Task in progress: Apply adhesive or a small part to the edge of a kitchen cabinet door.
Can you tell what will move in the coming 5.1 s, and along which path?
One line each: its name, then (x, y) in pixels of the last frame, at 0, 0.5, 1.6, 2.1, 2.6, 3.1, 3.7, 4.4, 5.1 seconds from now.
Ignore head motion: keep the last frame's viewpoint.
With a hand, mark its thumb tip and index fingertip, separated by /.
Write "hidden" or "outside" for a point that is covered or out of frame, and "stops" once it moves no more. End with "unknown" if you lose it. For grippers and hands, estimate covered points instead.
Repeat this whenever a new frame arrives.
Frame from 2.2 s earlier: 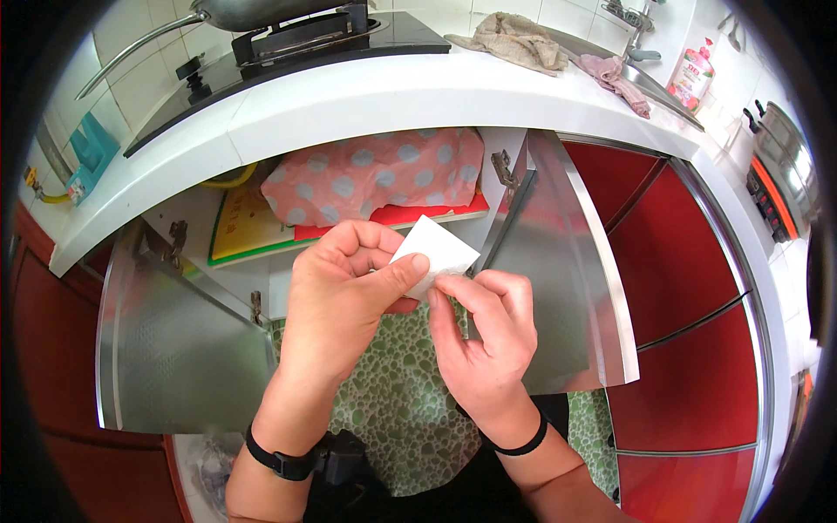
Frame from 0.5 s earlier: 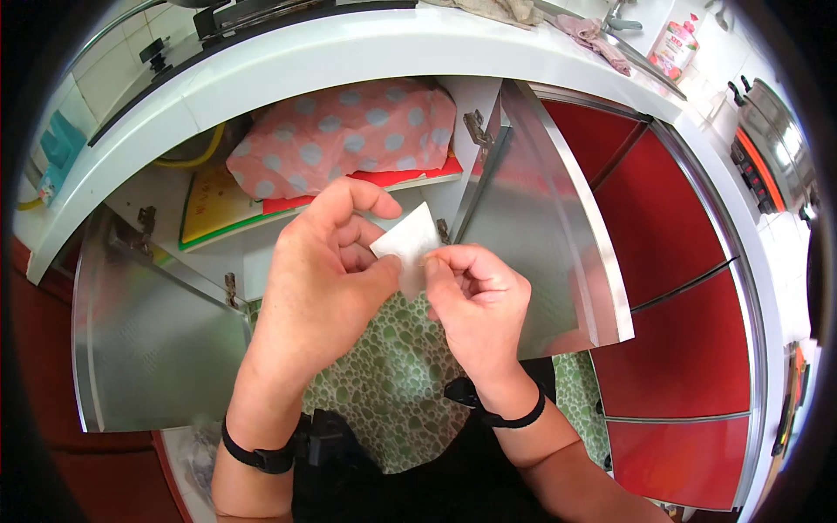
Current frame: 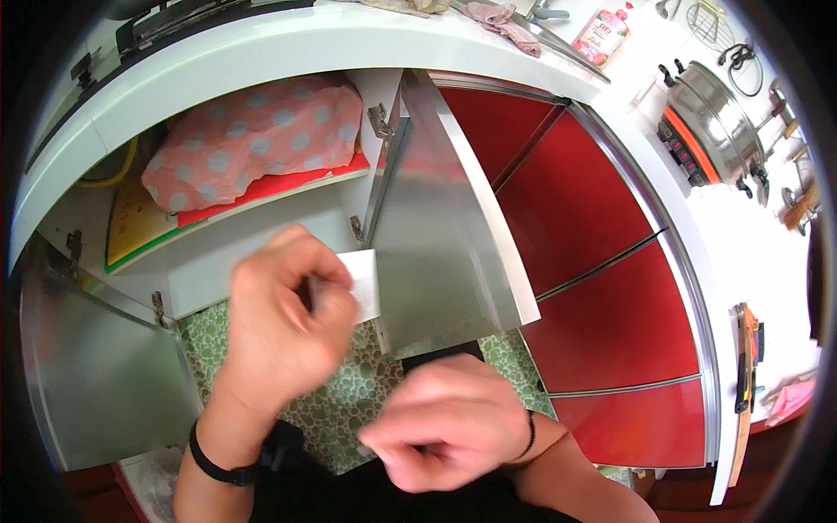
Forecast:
white square backing paper: (356, 284) (486, 260) (284, 276) (394, 308) (372, 272) (465, 2) (462, 26) stops
small yellowish adhesive pad: (415, 310) (558, 387) hidden (358, 165) (387, 179) (414, 193) (384, 193) (413, 181) (373, 151)
beige cleaning cloth: (412, 5) (412, 5) (412, 5) (412, 5) (412, 5) (410, 7) (407, 9) (257, 104) (350, 283)
metal-lined cabinet door: (451, 229) (451, 229) (359, 184) (368, 231) (410, 210) (416, 235) (434, 174) (424, 240) (389, 208)
left hand: (329, 289)/(334, 289) (505, 328)/(492, 298) (291, 310)/(276, 313) (403, 345)/(383, 342) (358, 304)/(349, 287) (454, 1)/outside outside (231, 45)/(248, 38) (447, 342)/(398, 299)
right hand: (378, 432)/(378, 427) (539, 385)/(552, 369) (425, 85)/(421, 96) (372, 154)/(363, 152) (469, 159)/(463, 172) (427, 192)/(424, 189) (400, 202)/(400, 196) (432, 181)/(429, 181) (383, 152)/(377, 150)

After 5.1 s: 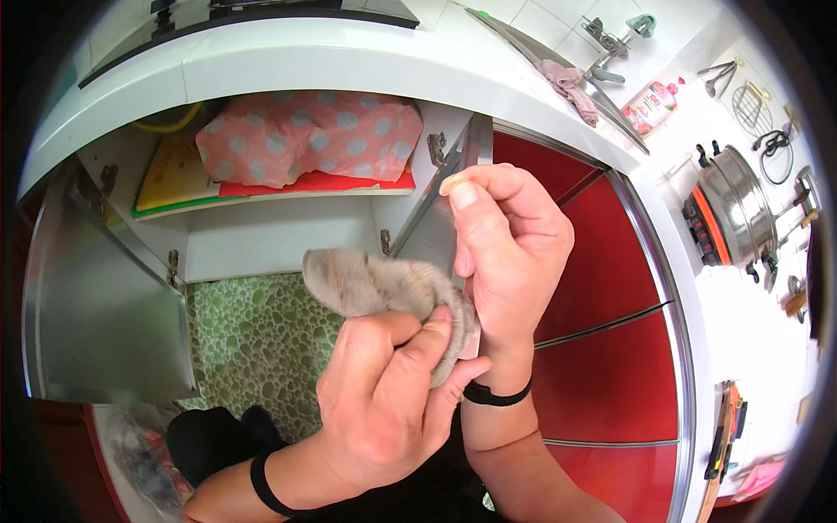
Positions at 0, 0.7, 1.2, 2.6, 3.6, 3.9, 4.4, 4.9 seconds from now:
small yellowish adhesive pad: (451, 184) (406, 170) (394, 167) (532, 200) (537, 216) (503, 223) (477, 223) (486, 206)
beige cleaning cloth: (392, 294) (379, 334) (360, 323) (421, 354) (457, 363) (374, 207) (437, 59) (426, 46)
metal-lined cabinet door: (445, 235) (410, 262) (404, 259) (416, 272) (436, 250) (461, 247) (477, 285) (470, 270)
left hand: (473, 364)/(446, 318) (428, 362)/(396, 337) (420, 353)/(393, 331) (440, 400)/(418, 370) (481, 422)/(500, 399) (355, 97)/(378, 94) (439, 24)/(442, 6) (430, 182)/(434, 151)
right hand: (459, 187)/(455, 184) (414, 175)/(414, 175) (402, 171)/(403, 172) (537, 203)/(522, 199) (535, 212)/(525, 220) (508, 224)/(501, 227) (484, 224)/(480, 220) (489, 208)/(485, 207)

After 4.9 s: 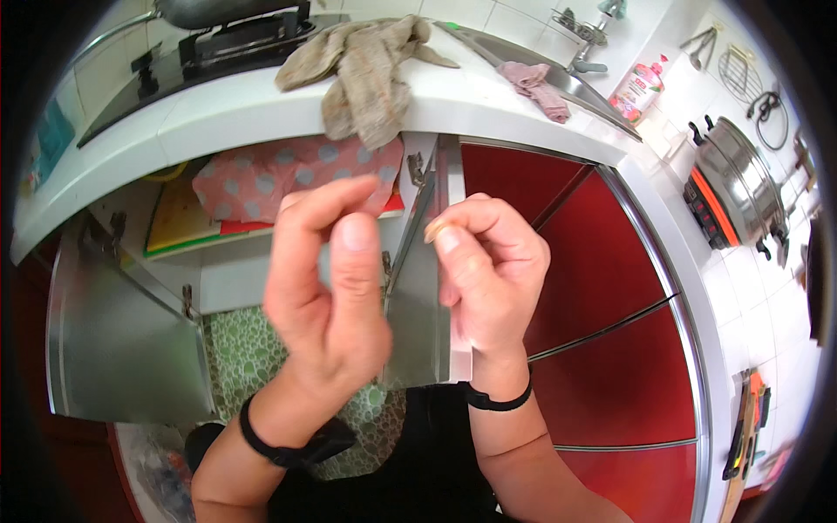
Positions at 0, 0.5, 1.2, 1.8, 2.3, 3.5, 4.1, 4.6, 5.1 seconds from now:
small yellowish adhesive pad: (435, 229) (438, 217) (450, 221) (451, 219) (447, 221) hidden hidden hidden hidden
metal-lined cabinet door: (425, 294) (450, 172) (433, 273) (430, 270) (428, 274) (428, 294) (369, 310) stops
left hand: (360, 219)/(366, 187) (420, 250)/(412, 198) (456, 424)/(394, 314) (459, 382)/(434, 331) (457, 384)/(428, 363) (338, 366)/(339, 348) (370, 354)/(374, 343) (320, 421)/(322, 422) outside
right hand: (439, 231)/(434, 231) (446, 218)/(438, 216) (457, 220)/(448, 220) (456, 217)/(448, 220) (452, 219)/(444, 223) (465, 216)/(459, 241) (415, 243)/(418, 254) (396, 247)/(396, 248) (380, 225)/(384, 226)

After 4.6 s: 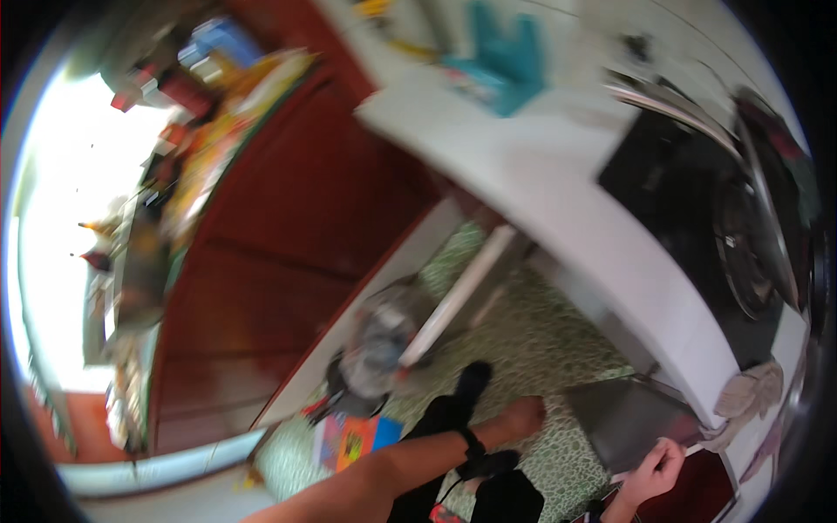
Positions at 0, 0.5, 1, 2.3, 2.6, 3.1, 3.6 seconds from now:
white paper tissue: hidden (123, 428) (123, 428) (110, 440) (110, 414) (122, 415) (122, 422)
left hand: (532, 416)/(529, 413) (376, 472)/(379, 473) (238, 462)/(244, 461) (116, 448)/(120, 449) (118, 422)/(117, 416) (132, 420)/(134, 422) (131, 425)/(140, 433)
right hand: (661, 443)/(661, 440) (673, 405)/(674, 400) (563, 466)/(571, 455) (547, 485)/(557, 479) (552, 469)/(560, 463) (535, 491)/(549, 483) (525, 487)/(540, 483)

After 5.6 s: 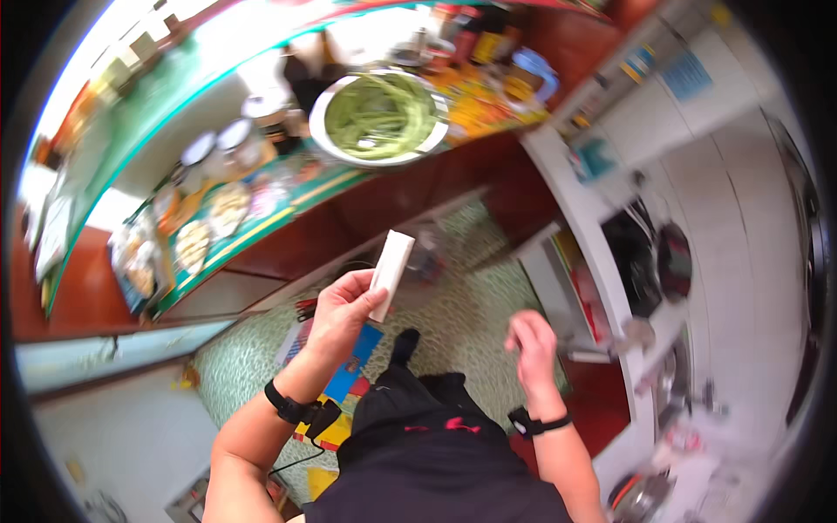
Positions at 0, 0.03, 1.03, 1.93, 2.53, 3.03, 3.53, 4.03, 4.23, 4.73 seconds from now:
white paper tissue: (391, 275) (414, 281) (560, 362) (552, 343) (536, 342) (529, 345) (531, 366) (535, 371) stops
left hand: (383, 289)/(385, 275) (403, 298)/(404, 284) (520, 370)/(510, 364) (510, 330)/(504, 328) (493, 314)/(490, 315) (497, 305)/(508, 306) (504, 315)/(495, 323) (501, 306)/(490, 318) (509, 305)/(501, 315) (533, 328)/(527, 327)
right hand: (518, 320)/(513, 325) (523, 316)/(516, 320) (566, 331)/(559, 327) (551, 322)/(544, 321) (547, 322)/(539, 324) (543, 327)/(535, 327) (537, 327)/(531, 329) (547, 328)/(539, 329) (536, 329)/(529, 331) (510, 335)/(506, 338)

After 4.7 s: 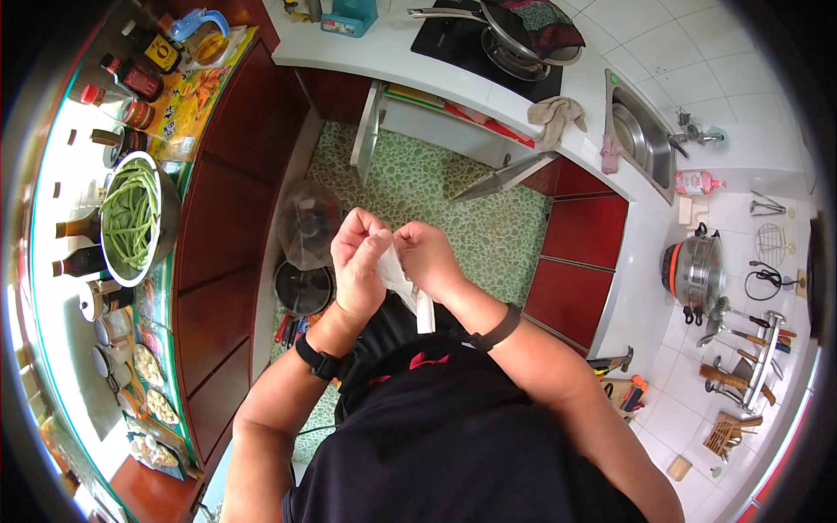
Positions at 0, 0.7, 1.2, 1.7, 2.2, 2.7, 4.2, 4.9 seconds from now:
metal-lined cabinet door: (505, 177) (505, 177) (505, 177) (505, 177) (505, 177) (505, 177) (521, 166) (515, 166)
white paper tissue: (412, 290) (424, 299) (392, 260) (201, 388) (177, 463) (165, 465) hidden hidden
small piece of white tissue: hidden (345, 262) (283, 365) (256, 418) (193, 463) (217, 436) (505, 186) (497, 192)
left hand: (384, 234)/(378, 238) (360, 241)/(350, 244) (413, 289)/(407, 282) (229, 387)/(228, 386) (182, 463)/(189, 469) (187, 424)/(188, 422) (502, 201)/(503, 186) (501, 197)/(491, 196)
right hand: (393, 242)/(393, 247) (403, 228)/(400, 237) (402, 205)/(400, 206) (390, 199)/(389, 205) (376, 219)/(378, 225) (384, 232)/(385, 236) (526, 224)/(522, 228) (509, 228)/(505, 232)

